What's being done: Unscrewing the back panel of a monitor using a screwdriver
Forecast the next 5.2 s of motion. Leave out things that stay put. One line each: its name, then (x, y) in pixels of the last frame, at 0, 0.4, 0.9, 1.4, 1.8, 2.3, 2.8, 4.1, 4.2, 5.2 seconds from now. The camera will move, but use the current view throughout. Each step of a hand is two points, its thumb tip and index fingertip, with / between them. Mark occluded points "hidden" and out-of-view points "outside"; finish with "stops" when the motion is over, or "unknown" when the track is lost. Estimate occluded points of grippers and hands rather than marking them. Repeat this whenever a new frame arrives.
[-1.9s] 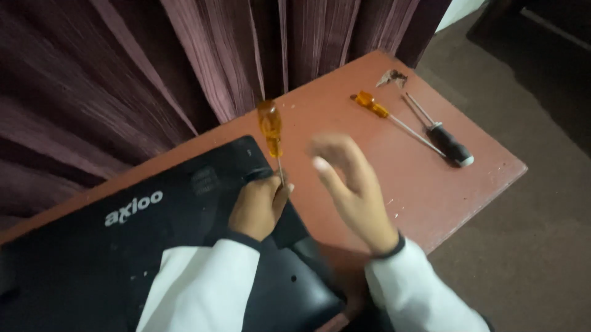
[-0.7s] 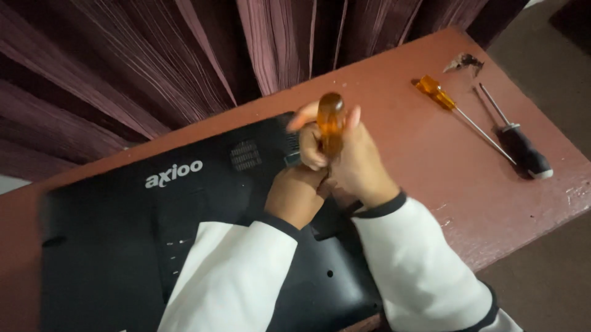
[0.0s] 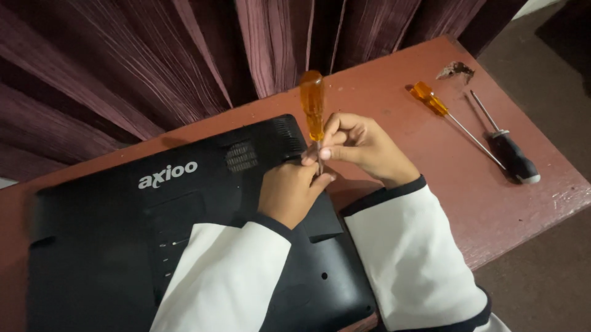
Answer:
large orange-handled screwdriver: (316, 127) (337, 117) (329, 131) (326, 123) (310, 126) (241, 111) outside outside outside outside
left hand: (330, 178)/(318, 180) (329, 179)/(322, 177) (329, 179)/(319, 181) (330, 180)/(317, 185) (332, 176)/(319, 176) (309, 151)/(302, 161) (77, 256)/(98, 257) outside outside outside
right hand: (311, 162)/(314, 146) (322, 153)/(310, 135) (323, 154)/(305, 125) (314, 152)/(310, 151) (338, 115)/(326, 103) (311, 184)/(305, 172) (306, 141)/(306, 145) outside outside outside

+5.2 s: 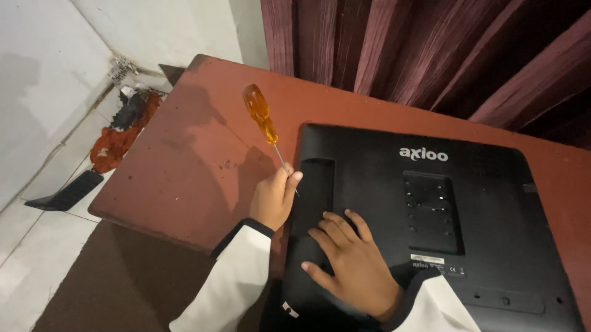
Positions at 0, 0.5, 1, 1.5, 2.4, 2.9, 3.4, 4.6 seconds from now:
large orange-handled screwdriver: (271, 136) (290, 143) (299, 146) (300, 154) (303, 149) (289, 151) (292, 147) (363, 109)
left hand: (298, 175)/(293, 179) (305, 180)/(297, 178) (301, 183)/(307, 177) (305, 181)/(299, 177) (308, 181)/(302, 179) (306, 183)/(295, 181) (303, 182)/(296, 181) (279, 182)/(275, 181)
right hand: (302, 264)/(309, 231) (316, 231)/(316, 200) (302, 123)/(274, 107) (290, 176)/(288, 169) (294, 169)/(289, 161) (297, 170)/(293, 163) (296, 172)/(293, 160) (347, 137)/(339, 137)

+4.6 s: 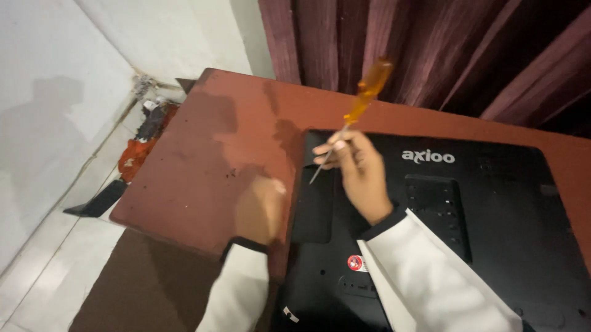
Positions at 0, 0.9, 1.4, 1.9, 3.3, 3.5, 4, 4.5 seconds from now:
large orange-handled screwdriver: (353, 115) (450, 97) (375, 55) (338, 63) (320, 80) (312, 75) (326, 69) (313, 73)
left hand: (280, 188)/(276, 188) (229, 169)/(226, 174) (288, 113)/(292, 111) (296, 113)/(302, 115) (309, 122)/(306, 124) (305, 123)/(305, 121) (315, 115)/(306, 123) (311, 117)/(307, 120)
right hand: (339, 143)/(331, 143) (421, 111)/(419, 112) (343, 86)/(345, 83) (324, 86)/(322, 86) (297, 91)/(298, 92) (296, 90)/(298, 84) (318, 20)/(327, 16) (321, 34)/(302, 27)

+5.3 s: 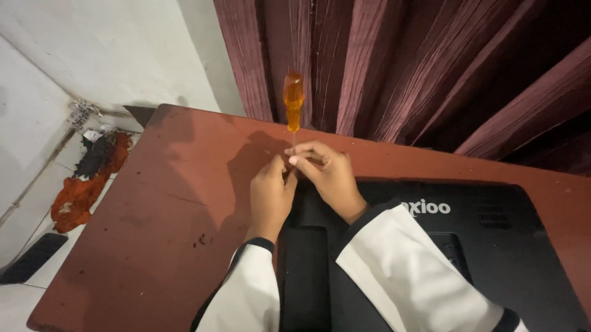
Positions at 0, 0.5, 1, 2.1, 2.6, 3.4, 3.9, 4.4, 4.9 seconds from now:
large orange-handled screwdriver: (294, 122) (308, 124) (321, 121) (272, 119) (248, 116) (176, 110) (7, 206) (94, 168) (322, 144)
left hand: (293, 173)/(288, 169) (294, 175)/(293, 164) (295, 174)/(292, 170) (291, 173)/(289, 172) (289, 164)/(288, 171) (246, 151)/(248, 159) (122, 168)/(139, 174) (193, 152)/(198, 158) (386, 207)/(379, 215)
right hand: (291, 157)/(290, 151) (290, 158)/(295, 148) (299, 152)/(301, 143) (308, 146)/(292, 123) (336, 131)/(311, 121) (281, 179)/(280, 177) (207, 233)/(204, 239) (380, 189)/(375, 179) (447, 271)/(457, 250)

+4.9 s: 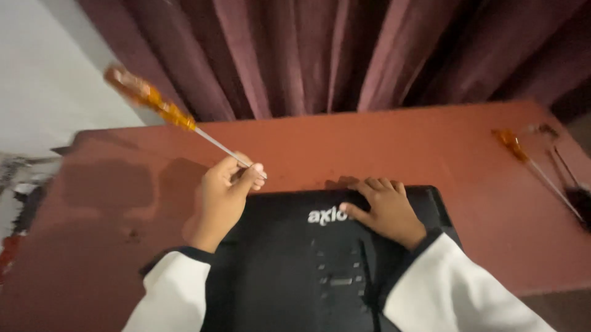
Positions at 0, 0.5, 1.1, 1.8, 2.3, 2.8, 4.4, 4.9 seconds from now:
large orange-handled screwdriver: (183, 121) (224, 171) (292, 232) (338, 195) (322, 167) (333, 162) (247, 166) (203, 283)
left hand: (258, 161)/(256, 170) (309, 183)/(306, 193) (325, 208)/(315, 210) (323, 208)/(322, 209) (323, 203)/(318, 207) (323, 200)/(325, 194) (301, 178)/(296, 187) (172, 215)/(161, 232)
right hand: (338, 204)/(352, 187) (357, 241)/(364, 201) (364, 250)/(376, 209) (371, 230)/(374, 193) (329, 153)/(314, 134) (351, 137)/(325, 129) (342, 172)/(335, 164) (379, 235)/(372, 198)

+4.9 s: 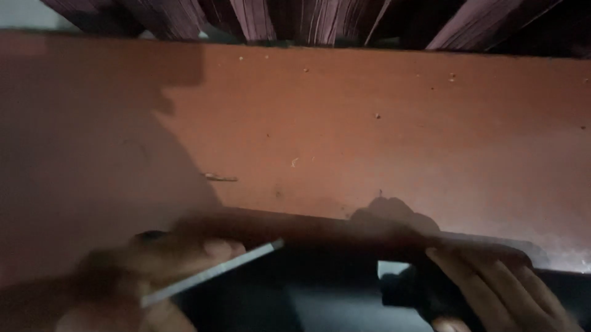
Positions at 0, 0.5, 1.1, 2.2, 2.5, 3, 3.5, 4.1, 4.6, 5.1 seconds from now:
large orange-handled screwdriver: (148, 300) (260, 303) (334, 329) (313, 194) (346, 270) (359, 283) (338, 250) (335, 233) (343, 275) (328, 307)
left hand: (94, 196)/(73, 226) (127, 215)/(129, 227) outside (329, 249)/(307, 246) (331, 270)/(312, 257) (330, 251)/(319, 252) (327, 252)/(324, 235) (331, 232)/(312, 224) (327, 254)/(330, 232) (324, 260)/(320, 245)
right hand: (434, 318)/(435, 247) (408, 310)/(407, 231) outside/(416, 269) (389, 284)/(399, 228) unknown

